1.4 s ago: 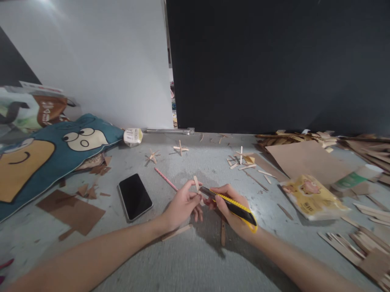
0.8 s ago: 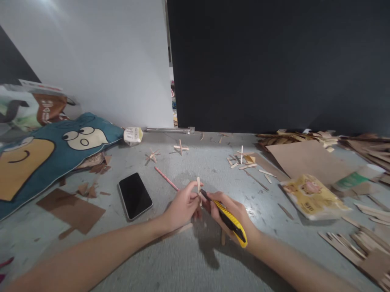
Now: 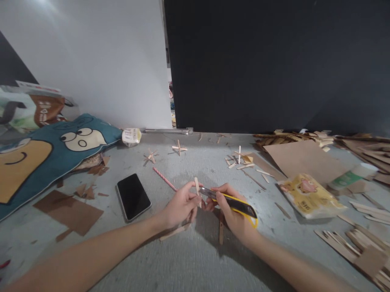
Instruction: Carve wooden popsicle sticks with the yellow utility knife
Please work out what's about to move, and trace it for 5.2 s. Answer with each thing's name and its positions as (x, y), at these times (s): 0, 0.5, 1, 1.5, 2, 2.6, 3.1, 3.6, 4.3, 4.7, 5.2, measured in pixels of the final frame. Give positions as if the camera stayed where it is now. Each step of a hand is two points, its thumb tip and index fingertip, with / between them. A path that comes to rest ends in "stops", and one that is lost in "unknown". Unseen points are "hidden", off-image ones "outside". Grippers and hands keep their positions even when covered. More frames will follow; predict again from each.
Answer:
yellow and black utility knife: (232, 202) (230, 209) (231, 205) (233, 201) (234, 205) (231, 209) (231, 203) (233, 204) (217, 214) (216, 215) (215, 212)
short wooden popsicle stick: (197, 188) (197, 186) (198, 189) (199, 185) (199, 185) (198, 185) (197, 184) (197, 184) (204, 190) (205, 196) (204, 195)
left hand: (206, 194)/(204, 190) (207, 194)/(203, 189) (205, 199)/(205, 193) (207, 194)/(205, 190) (207, 192)/(204, 193) (204, 189)/(200, 193) (204, 190)/(202, 194) (204, 190)/(201, 194) (209, 199)/(204, 199) (207, 203)/(206, 201) (208, 203)/(205, 203)

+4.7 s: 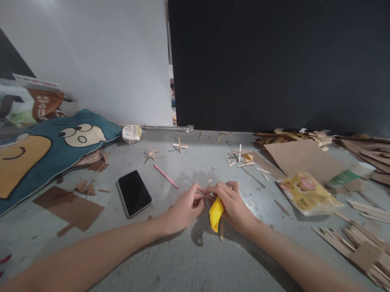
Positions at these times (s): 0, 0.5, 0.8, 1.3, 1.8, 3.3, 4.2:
yellow and black utility knife: (217, 212) (215, 209) (215, 206) (218, 209) (216, 211) (227, 217) (226, 216)
short wooden popsicle stick: (205, 193) (204, 192) (204, 192) (204, 188) (205, 188) (202, 186) (199, 185)
left hand: (208, 200)/(206, 198) (209, 200)/(205, 200) (209, 198)/(205, 200) (209, 197)/(207, 185) (208, 205)/(209, 187) (203, 202)/(206, 192) (204, 197)/(202, 190)
right hand: (210, 195)/(203, 194) (211, 196)/(207, 199) (212, 193)/(209, 197) (210, 193)/(205, 193) (208, 195)/(205, 196) (216, 217)/(201, 204) (215, 214)/(202, 203)

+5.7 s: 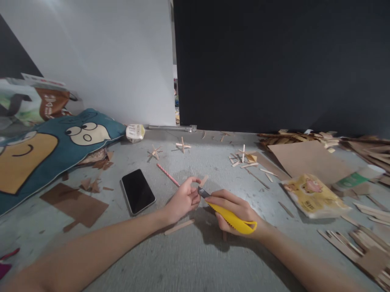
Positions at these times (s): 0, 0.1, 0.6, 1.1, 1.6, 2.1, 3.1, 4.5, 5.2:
yellow and black utility knife: (229, 217) (229, 216) (230, 218) (228, 217) (232, 214) (229, 215) (229, 207) (227, 206) (229, 211)
short wooden popsicle stick: (202, 183) (202, 183) (203, 184) (202, 183) (197, 179) (203, 181) (213, 191) (211, 190) (208, 188)
left hand: (205, 195)/(202, 186) (205, 195)/(202, 186) (207, 201)/(208, 189) (205, 190)/(203, 185) (202, 186)/(201, 183) (206, 186)/(207, 189) (211, 198)/(216, 196) (218, 204)/(214, 201) (215, 199)/(207, 200)
right hand: (218, 213)/(205, 202) (219, 213)/(205, 203) (218, 214)/(205, 204) (218, 213)/(205, 204) (223, 208)/(212, 199) (220, 211)/(207, 201) (218, 194)/(211, 193) (215, 194)/(214, 200) (214, 197)/(212, 203)

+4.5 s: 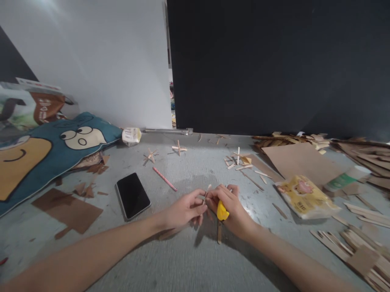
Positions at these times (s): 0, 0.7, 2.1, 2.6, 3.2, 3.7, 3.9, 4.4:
yellow and black utility knife: (222, 209) (224, 214) (240, 218) (232, 206) (230, 206) (236, 211) (233, 215) (228, 217)
short wooden popsicle stick: (207, 193) (203, 192) (197, 185) (193, 181) (191, 179) (197, 185) stops
left hand: (213, 207)/(209, 205) (210, 202)/(203, 204) (204, 190)/(201, 194) (200, 187)/(195, 185) (197, 183)/(196, 184) (202, 189)/(204, 189) (204, 192)/(205, 195) (204, 191)/(205, 194)
right hand: (210, 198)/(210, 203) (210, 201)/(208, 206) (223, 208)/(220, 206) (219, 202)/(216, 192) (215, 200)/(216, 192) (224, 200)/(213, 191) (217, 205)/(212, 203) (213, 205)/(210, 204)

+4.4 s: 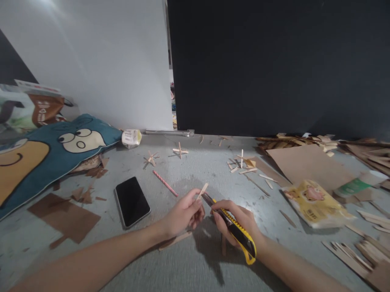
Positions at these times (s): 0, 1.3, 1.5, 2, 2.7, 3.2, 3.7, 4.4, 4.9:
yellow and black utility knife: (233, 227) (227, 227) (224, 232) (225, 232) (226, 229) (227, 226) (227, 227) (227, 226) (229, 228)
left hand: (207, 197)/(208, 200) (204, 198)/(208, 196) (206, 200)/(207, 195) (203, 196)/(205, 194) (205, 198)/(209, 197) (203, 195)/(204, 204) (207, 196)/(203, 187) (208, 200)/(197, 177) (209, 202)/(199, 179)
right hand: (217, 213)/(213, 212) (210, 212)/(211, 212) (209, 214)/(211, 214) (210, 217)/(211, 215) (210, 213)/(211, 211) stops

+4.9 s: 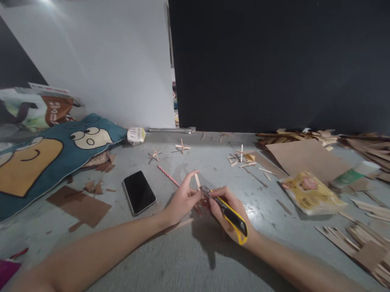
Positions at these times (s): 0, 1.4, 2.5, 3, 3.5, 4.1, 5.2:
yellow and black utility knife: (227, 213) (225, 214) (225, 216) (226, 215) (230, 209) (232, 198) (231, 202)
left hand: (210, 191)/(200, 172) (208, 190)/(199, 173) (203, 187)/(201, 179) (201, 180)/(199, 181) (202, 181)/(196, 181) (201, 181)/(193, 183) (201, 181)/(192, 182)
right hand: (210, 199)/(211, 199) (209, 203)/(209, 201) (208, 204)/(210, 202) (209, 204)/(210, 202) (211, 197)/(212, 198) (215, 189)/(214, 191) (213, 191)/(213, 193)

